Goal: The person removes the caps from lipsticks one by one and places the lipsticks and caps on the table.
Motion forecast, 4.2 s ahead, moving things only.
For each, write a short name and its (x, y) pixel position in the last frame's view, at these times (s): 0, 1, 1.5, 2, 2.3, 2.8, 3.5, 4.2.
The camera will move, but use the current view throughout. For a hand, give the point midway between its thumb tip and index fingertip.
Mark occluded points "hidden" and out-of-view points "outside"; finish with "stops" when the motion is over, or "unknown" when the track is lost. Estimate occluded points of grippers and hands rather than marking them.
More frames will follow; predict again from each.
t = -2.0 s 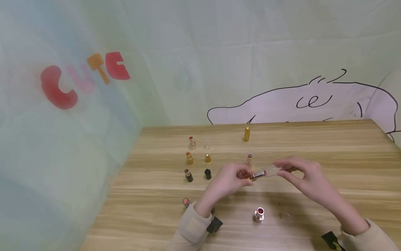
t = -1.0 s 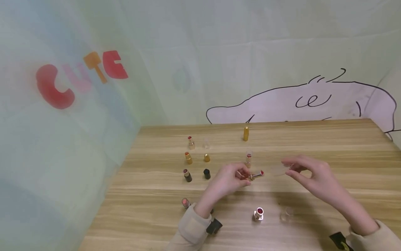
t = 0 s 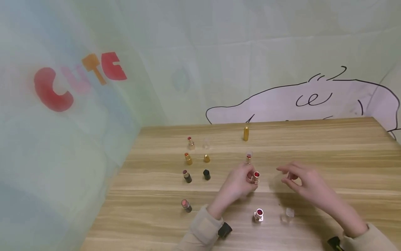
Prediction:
left hand: (247, 182) (243, 185) (244, 185) (244, 186) (243, 186) (237, 177) (238, 161) (240, 161)
right hand: (270, 174) (268, 179) (268, 180) (267, 180) (268, 179) (272, 169) (252, 152) (238, 154)

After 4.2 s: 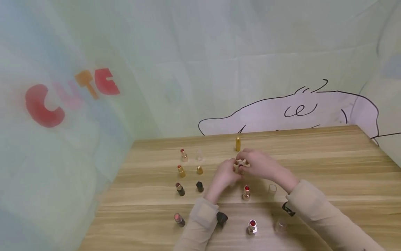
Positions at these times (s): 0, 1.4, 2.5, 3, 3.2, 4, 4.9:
clear lipstick cap: (241, 163) (239, 165) (247, 166) stops
right hand: (230, 164) (229, 166) (241, 164) stops

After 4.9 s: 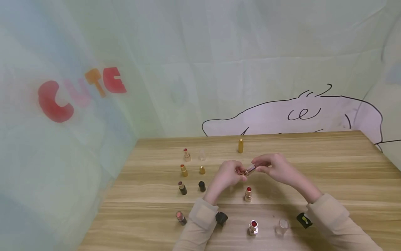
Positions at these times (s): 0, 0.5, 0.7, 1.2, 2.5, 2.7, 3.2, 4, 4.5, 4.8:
red lipstick in pink metallic tube: (246, 172) (247, 171) (248, 170) (252, 164) (252, 159) (250, 158) (244, 162) (244, 167) stops
clear lipstick cap: (252, 168) (253, 167) (254, 166) (258, 160) (272, 147) (276, 145) (275, 153) (268, 167) (267, 170) (267, 170)
left hand: (237, 176) (238, 177) (239, 176) (243, 168) (241, 165) (239, 164) (237, 167) (237, 171) (237, 174) (237, 175)
right hand: (246, 165) (247, 165) (247, 164) (252, 156) (267, 141) (270, 141) (265, 152) (257, 166) stops

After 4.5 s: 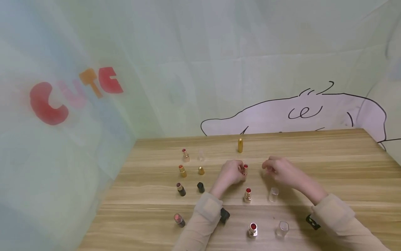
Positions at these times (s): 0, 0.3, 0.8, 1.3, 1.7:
left hand: (236, 175) (236, 175) (235, 176) (232, 174) (228, 162)
right hand: (257, 169) (256, 170) (256, 169) (256, 169) (253, 159)

